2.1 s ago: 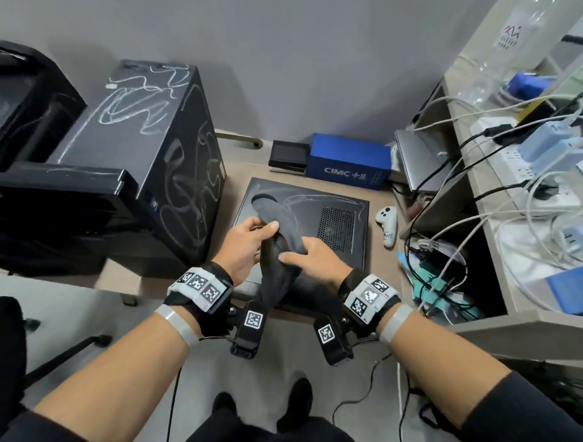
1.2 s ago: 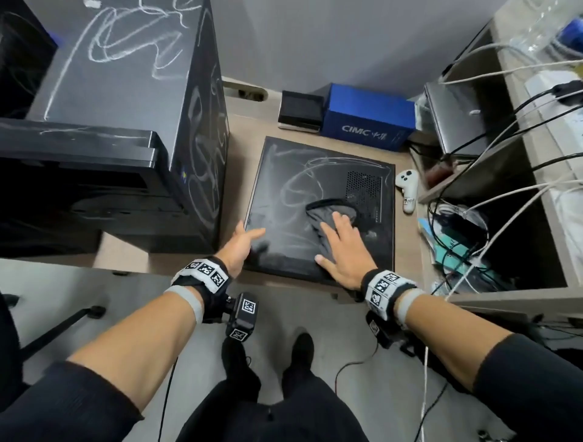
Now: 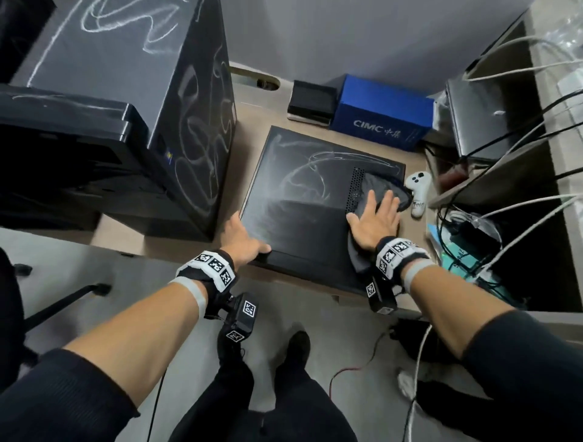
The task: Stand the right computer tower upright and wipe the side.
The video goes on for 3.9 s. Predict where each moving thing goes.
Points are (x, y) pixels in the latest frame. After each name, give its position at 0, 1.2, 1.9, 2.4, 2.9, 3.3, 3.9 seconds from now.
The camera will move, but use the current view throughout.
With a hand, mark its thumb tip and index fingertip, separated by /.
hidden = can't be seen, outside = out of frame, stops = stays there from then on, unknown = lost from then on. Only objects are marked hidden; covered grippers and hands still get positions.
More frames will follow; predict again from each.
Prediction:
gray and blue cloth: (373, 211) (311, 195) (305, 157) (307, 180) (375, 206) (377, 211) (371, 232)
left hand: (273, 249)/(246, 222) (276, 234)/(234, 204) (273, 224)/(241, 192) (273, 212)/(247, 195) (277, 224)/(240, 194) stops
right hand: (349, 216)/(373, 194) (293, 213)/(300, 182) (289, 158)/(293, 135) (286, 184)/(294, 158) (366, 197)/(396, 186) (360, 196)/(396, 187) (360, 219)/(391, 207)

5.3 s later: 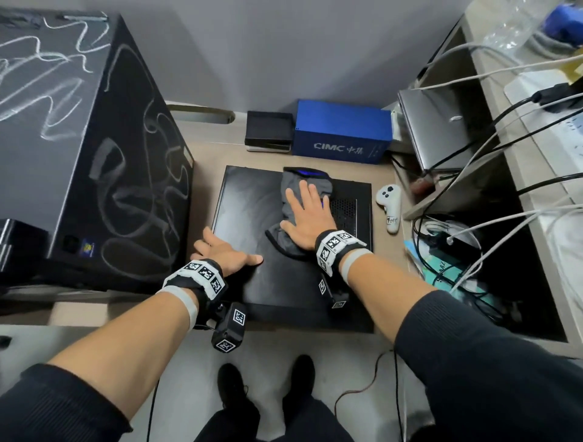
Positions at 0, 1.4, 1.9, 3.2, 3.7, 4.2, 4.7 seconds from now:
gray and blue cloth: (301, 210) (366, 294) (336, 293) (300, 195) (250, 194) (280, 218) (229, 273)
left hand: (260, 258)/(202, 232) (258, 256)/(205, 232) (237, 234)/(206, 239) (243, 231)/(212, 216) (233, 218)/(211, 215) (219, 222)/(212, 234) (204, 233)/(220, 251)
right hand: (283, 222)/(291, 190) (352, 297)/(377, 261) (296, 299)/(332, 263) (280, 196)/(288, 167) (238, 223)/(230, 189) (256, 240)/(261, 205) (223, 316)/(201, 288)

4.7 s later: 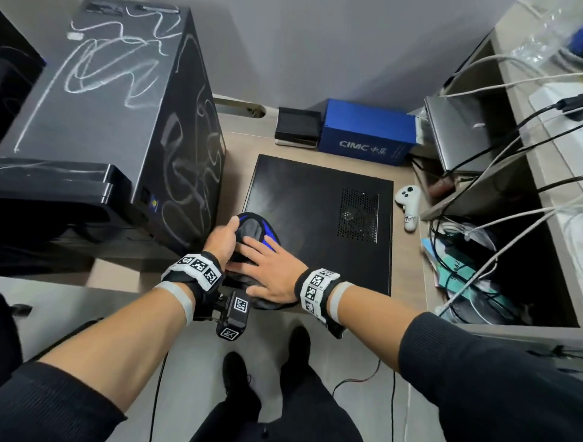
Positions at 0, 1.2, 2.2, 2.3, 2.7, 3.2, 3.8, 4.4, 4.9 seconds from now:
gray and blue cloth: (257, 251) (284, 273) (308, 252) (308, 256) (284, 258) (261, 274) (254, 276) (237, 277) (250, 305)
slim black computer tower: (317, 230) (332, 236) (326, 237) (325, 238) (332, 242) (333, 245) (330, 244) (321, 233) (303, 228)
left hand: (238, 211)/(247, 231) (249, 243)/(255, 252) (344, 276)/(307, 232) (341, 287)/(311, 239) (301, 280)/(286, 249) (270, 281)/(247, 269) (257, 282)/(249, 275) (241, 283)/(239, 277) (250, 288)/(260, 301)
right hand: (249, 289)/(231, 262) (274, 293)/(268, 261) (390, 271)/(409, 258) (407, 285)/(423, 281) (419, 298)/(404, 305) (419, 300)/(406, 303) (422, 292)/(408, 304) (401, 282)/(408, 291) (346, 266)/(371, 265)

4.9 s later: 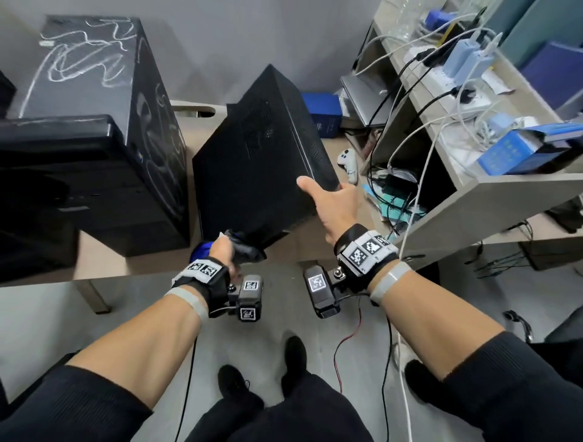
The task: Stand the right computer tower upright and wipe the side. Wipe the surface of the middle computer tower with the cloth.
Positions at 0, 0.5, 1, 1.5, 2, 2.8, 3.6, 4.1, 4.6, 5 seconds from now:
gray and blue cloth: (232, 250) (260, 231) (230, 213) (203, 125) (256, 131) (228, 125) (313, 107) (269, 130) (254, 98) (193, 115)
slim black computer tower: (262, 169) (268, 145) (254, 150) (232, 154) (224, 154) (231, 151) (307, 132) (300, 133) stops
left hand: (230, 238)/(240, 243) (257, 211)/(266, 223) (230, 194)/(242, 203) (224, 145)/(222, 127) (260, 147)/(268, 125) (190, 121)/(214, 141) (287, 104)/(305, 114) (251, 142)/(260, 148) (238, 55)/(239, 74) (65, 34)/(69, 34)
right hand: (296, 175)/(318, 186) (273, 164)/(325, 162) (297, 149)/(294, 157) (262, 147)/(258, 142) (262, 153)/(250, 149) (251, 136)/(234, 149) (325, 116)/(312, 122) (317, 116)/(328, 81) (257, 105)/(260, 60) (185, 108)/(183, 76)

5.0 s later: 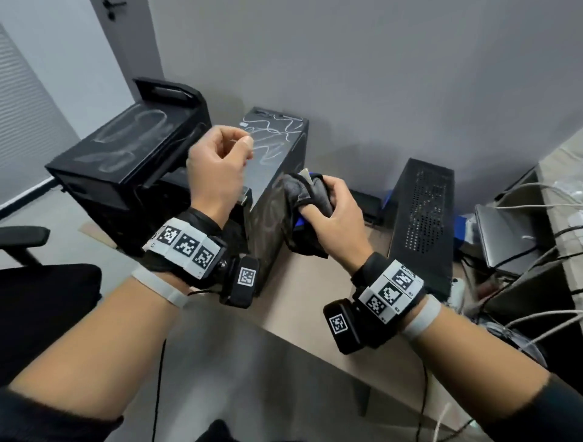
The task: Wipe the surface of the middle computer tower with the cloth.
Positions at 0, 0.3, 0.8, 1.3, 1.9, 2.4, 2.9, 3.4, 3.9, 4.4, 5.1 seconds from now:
gray and blue cloth: (306, 211) (228, 191) (221, 185) (207, 179) (264, 182) (250, 182) (305, 134) (283, 157) (253, 145) (258, 132) (205, 163)
black computer tower with white sticker: (260, 187) (260, 187) (260, 187) (260, 187) (243, 201) (250, 198) (246, 194) (251, 197) (242, 193) (236, 192) (231, 192)
left hand: (248, 141)/(250, 141) (155, 142)/(176, 160) (173, 147)/(188, 150) (171, 141)/(191, 145) (201, 140)/(205, 165) (217, 134)/(214, 133) (202, 136)/(192, 147) (207, 145)/(202, 155) (193, 145)/(197, 158) (187, 132)/(199, 155) (175, 122)/(186, 138)
right hand: (302, 205)/(313, 181) (227, 204)/(235, 180) (222, 207)/(227, 189) (206, 199)/(214, 184) (274, 189)/(270, 165) (246, 189)/(231, 184) (292, 131)/(300, 124) (275, 170)/(266, 153) (247, 162)/(239, 140) (248, 145)/(243, 127) (219, 183)/(198, 153)

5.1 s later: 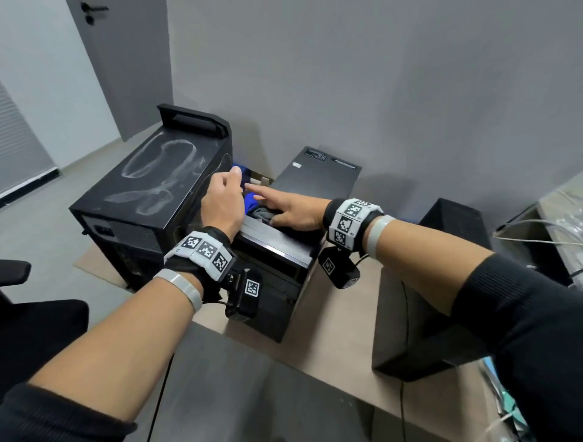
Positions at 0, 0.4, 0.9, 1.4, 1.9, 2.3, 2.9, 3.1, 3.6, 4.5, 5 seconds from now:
gray and blue cloth: (260, 207) (293, 226) (347, 224) (231, 172) (288, 233) (330, 244) (360, 253) (368, 253) (363, 246) (341, 179) (338, 220)
black computer tower with white sticker: (290, 239) (293, 242) (295, 246) (279, 256) (299, 262) (334, 267) (331, 249) (327, 244) (325, 246) (336, 234) (322, 247)
left hand: (235, 166)/(240, 181) (257, 188)/(262, 191) (260, 197)/(266, 192) (240, 174)/(225, 156) (296, 238)/(302, 217) (325, 248)/(342, 234) (357, 259)/(373, 255) (375, 238)/(391, 225) (353, 256)/(377, 252) (337, 175)/(343, 161) (325, 218)/(333, 196)
right hand: (276, 228)/(250, 195) (307, 241)/(284, 220) (352, 219)/(347, 208) (281, 185)/(288, 173) (320, 281)/(307, 243) (401, 289)/(371, 260) (384, 227)/(390, 214) (386, 227)/(392, 215) (383, 226)/(377, 221) (371, 231)/(371, 233) (354, 243)/(364, 260)

